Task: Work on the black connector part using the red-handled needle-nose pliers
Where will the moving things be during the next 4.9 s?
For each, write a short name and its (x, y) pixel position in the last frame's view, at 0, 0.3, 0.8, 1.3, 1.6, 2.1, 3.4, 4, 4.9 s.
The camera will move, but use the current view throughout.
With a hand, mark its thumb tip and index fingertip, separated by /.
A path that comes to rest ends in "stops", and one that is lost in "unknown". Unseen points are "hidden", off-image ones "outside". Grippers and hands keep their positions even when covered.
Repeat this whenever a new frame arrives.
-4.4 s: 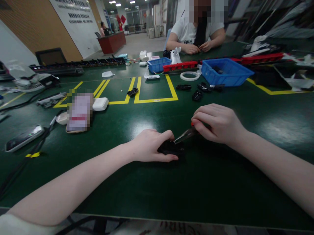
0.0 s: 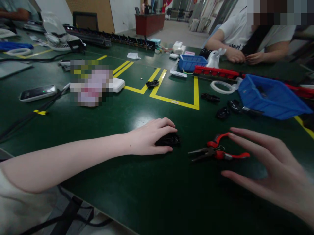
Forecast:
red-handled needle-nose pliers: (217, 151) (216, 153) (223, 155) (212, 159) (211, 158) (211, 157) (213, 161) (217, 161) (214, 160)
black connector part: (168, 140) (168, 143) (170, 143) (173, 145) stops
left hand: (171, 148)/(180, 133) (172, 152)/(182, 131) (172, 148)/(179, 136) (177, 152)/(182, 140) (176, 152)/(183, 140) (175, 153)/(182, 138) (171, 152)/(184, 140) (174, 153)/(180, 141) (175, 156)/(178, 143)
right hand: (228, 165)/(229, 134) (223, 159)/(222, 132) (228, 162)/(232, 141) (218, 170)/(223, 146) (217, 169)/(220, 146) (217, 168)/(220, 148) (219, 169)/(220, 150) (222, 169)/(223, 150) (221, 169)/(220, 150)

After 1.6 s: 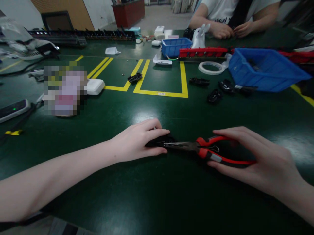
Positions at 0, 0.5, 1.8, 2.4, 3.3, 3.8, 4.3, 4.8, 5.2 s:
red-handled needle-nose pliers: (203, 148) (203, 147) (207, 150) (210, 150) (207, 149) (208, 151) (210, 151) stops
left hand: (165, 149)/(171, 134) (164, 149)/(170, 132) (160, 149)/(172, 134) (163, 151)/(169, 135) (164, 153)/(167, 138) stops
right hand: (211, 159)/(212, 133) (210, 158)/(211, 136) (214, 158)/(213, 138) (217, 158)/(215, 136) (216, 158)/(212, 138) (217, 159)/(212, 140) (217, 158)/(213, 141) (218, 158)/(214, 140) (219, 158)/(216, 139)

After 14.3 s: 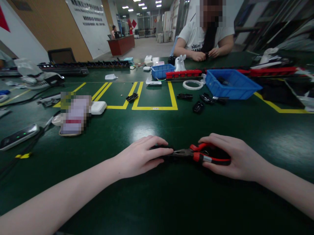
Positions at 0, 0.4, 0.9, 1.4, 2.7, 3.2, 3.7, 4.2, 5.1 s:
left hand: (160, 158)/(172, 151) (161, 159)/(170, 154) (161, 160)/(167, 155) (160, 159)/(167, 151) (159, 158)/(172, 149) (159, 158)/(171, 151) (159, 159)/(172, 148) (159, 159)/(172, 151) (160, 160)/(170, 151)

